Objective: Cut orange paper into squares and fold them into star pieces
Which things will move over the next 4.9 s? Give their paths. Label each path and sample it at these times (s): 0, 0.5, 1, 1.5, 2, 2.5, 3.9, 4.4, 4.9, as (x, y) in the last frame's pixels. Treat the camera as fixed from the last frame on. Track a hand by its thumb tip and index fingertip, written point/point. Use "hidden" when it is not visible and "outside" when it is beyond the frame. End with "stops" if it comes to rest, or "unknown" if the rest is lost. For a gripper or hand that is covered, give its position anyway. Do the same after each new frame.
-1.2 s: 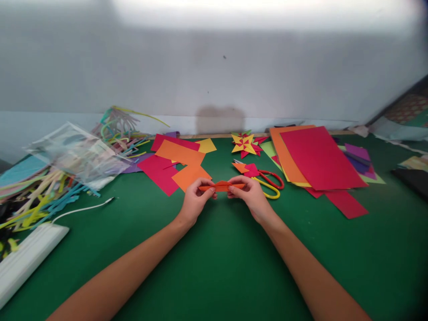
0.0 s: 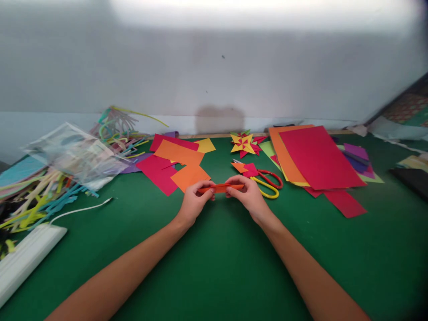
folded orange paper star piece: (221, 187) (221, 184) (223, 184) (226, 151) (213, 126) (213, 125) (213, 121) (210, 124) (212, 125)
left hand: (216, 189)/(215, 186) (217, 188)/(215, 183) (219, 187)/(218, 189) (219, 152)/(218, 154) (209, 130)/(208, 137) (210, 129)/(208, 134) (204, 123)/(201, 123) (202, 128)/(198, 123) (203, 129)/(199, 122)
right hand: (227, 188)/(227, 183) (223, 186)/(226, 183) (223, 186)/(226, 185) (230, 155)/(229, 156) (215, 130)/(212, 136) (215, 127)/(212, 129) (224, 123)/(221, 127) (220, 125)/(223, 121) (222, 124)/(227, 120)

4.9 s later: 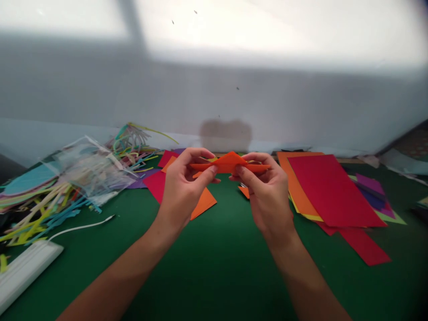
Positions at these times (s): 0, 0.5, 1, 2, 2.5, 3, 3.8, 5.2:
folded orange paper star piece: (229, 163) (228, 164) (227, 163) (230, 172) (228, 171) (227, 168) stops
right hand: (240, 164)/(245, 158) (240, 166)/(244, 159) (241, 165)/(244, 159) (237, 175)/(241, 166) (235, 176)/(240, 169) (234, 175)/(237, 165) (240, 170)/(246, 162) (235, 168)/(242, 160)

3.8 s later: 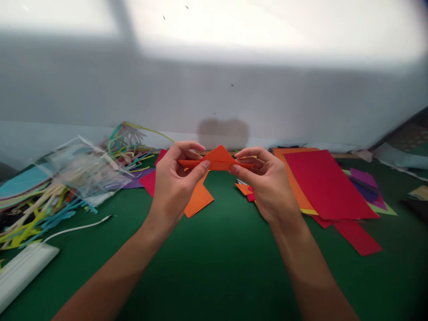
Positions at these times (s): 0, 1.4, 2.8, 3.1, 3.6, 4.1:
folded orange paper star piece: (219, 160) (220, 161) (221, 168) stops
left hand: (211, 161)/(204, 150) (214, 165)/(212, 159) (215, 169)/(218, 166) (217, 171)/(220, 166) (212, 167)/(214, 161) (214, 171)/(219, 164)
right hand: (233, 165)/(239, 157) (228, 163)/(235, 155) (228, 168)/(227, 168) (227, 168)/(227, 169) (233, 161)/(232, 161) (233, 162)/(232, 163)

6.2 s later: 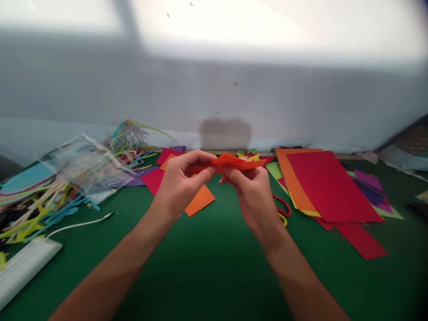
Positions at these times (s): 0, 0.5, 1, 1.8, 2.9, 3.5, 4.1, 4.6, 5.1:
folded orange paper star piece: (227, 161) (229, 161) (229, 160) (229, 161) (230, 161) (226, 164) (220, 160) stops
left hand: (220, 169)/(220, 163) (218, 166)/(218, 164) (218, 165)/(218, 162) (217, 165)/(218, 162) (218, 165)/(219, 162) (219, 170)/(220, 169) (211, 165)/(213, 165) (211, 165)/(213, 163) (208, 162)/(211, 161)
right hand: (226, 164)/(224, 163) (230, 163)/(228, 162) (229, 164)/(228, 162) (230, 163)/(227, 161) (230, 163)/(228, 162) (222, 171)/(220, 168) (232, 160)/(219, 161) (244, 153)/(219, 147) (250, 153)/(237, 152)

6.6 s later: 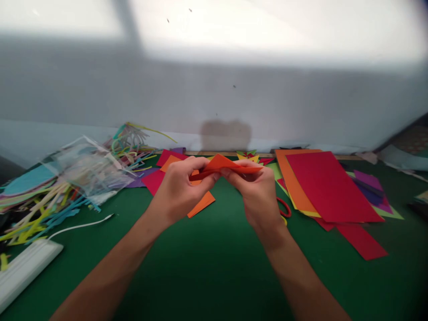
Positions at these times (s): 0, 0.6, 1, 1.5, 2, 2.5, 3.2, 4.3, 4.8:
folded orange paper star piece: (219, 163) (226, 161) (224, 161) (225, 161) (226, 161) (223, 162) (226, 172) (218, 167) (218, 170)
left hand: (221, 174)/(224, 170) (215, 170)/(213, 171) (213, 170)/(210, 174) (213, 170)/(211, 173) (213, 171)/(210, 172) (217, 169)/(218, 171) (214, 164)/(212, 155) (220, 168)/(220, 171) (216, 164)/(215, 170)
right hand: (223, 168)/(224, 167) (228, 165)/(230, 164) (227, 166)/(229, 165) (229, 166)/(231, 165) (230, 165)/(231, 163) (225, 166)/(225, 166) (231, 176)/(228, 178) (220, 172)/(218, 173) (220, 176)/(218, 176)

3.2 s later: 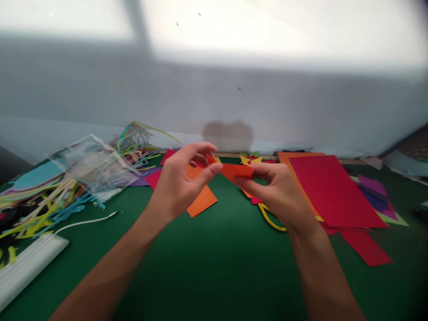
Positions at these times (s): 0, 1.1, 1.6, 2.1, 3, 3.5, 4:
folded orange paper star piece: (231, 172) (224, 167) (224, 170) (222, 171) (222, 175) stops
left hand: (220, 164)/(218, 156) (225, 169)/(226, 171) (222, 165)/(220, 170) (221, 163)/(220, 166) (219, 162)/(214, 165) (219, 160)/(215, 169) (224, 166)/(213, 186)
right hand: (236, 176)/(233, 178) (227, 172)/(223, 173) (226, 176)/(223, 176) (224, 176)/(221, 176) (222, 180)/(224, 187) (226, 181)/(226, 188) (224, 183)/(224, 190)

